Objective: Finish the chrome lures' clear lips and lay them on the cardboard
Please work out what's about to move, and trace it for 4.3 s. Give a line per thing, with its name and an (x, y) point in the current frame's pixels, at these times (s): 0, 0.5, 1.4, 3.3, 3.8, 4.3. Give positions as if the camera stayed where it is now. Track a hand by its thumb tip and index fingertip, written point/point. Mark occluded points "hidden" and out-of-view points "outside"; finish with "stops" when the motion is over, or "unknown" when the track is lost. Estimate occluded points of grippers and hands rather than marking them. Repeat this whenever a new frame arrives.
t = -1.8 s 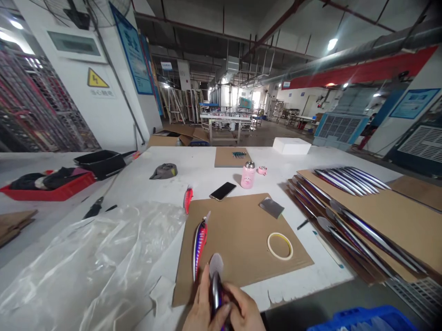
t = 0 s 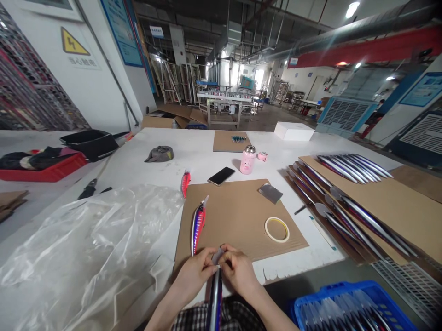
chrome purple and red lure with clear lip: (215, 295) (215, 296) (215, 296) (208, 222) (205, 230) (205, 230)
roll of masking tape: (277, 229) (277, 229) (277, 229) (277, 229) (236, 265) (239, 259)
left hand: (213, 267)/(219, 257) (213, 264)/(215, 269) (214, 263)/(217, 268) (203, 236)/(206, 228) (230, 275)/(230, 252) (227, 279)/(229, 287)
right hand: (224, 264)/(217, 269) (225, 266)/(216, 267) (225, 265)/(217, 252) (263, 246)/(257, 236) (244, 278)/(239, 281) (239, 273)/(230, 266)

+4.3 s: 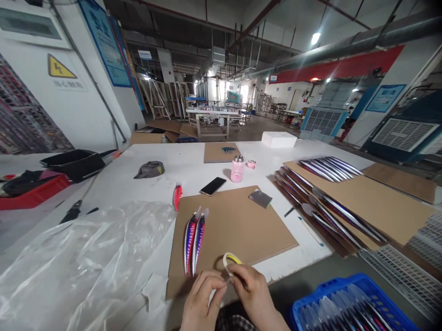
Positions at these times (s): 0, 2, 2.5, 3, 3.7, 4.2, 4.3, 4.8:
roll of masking tape: (233, 267) (269, 231) stops
chrome purple and red lure with clear lip: hidden (313, 167) (280, 191) (220, 272) (229, 296) stops
right hand: (234, 280)/(225, 274) (314, 171)/(317, 169) (283, 196)/(282, 199) (230, 262)/(225, 252) (231, 271)/(222, 276) (229, 268)/(221, 273) stops

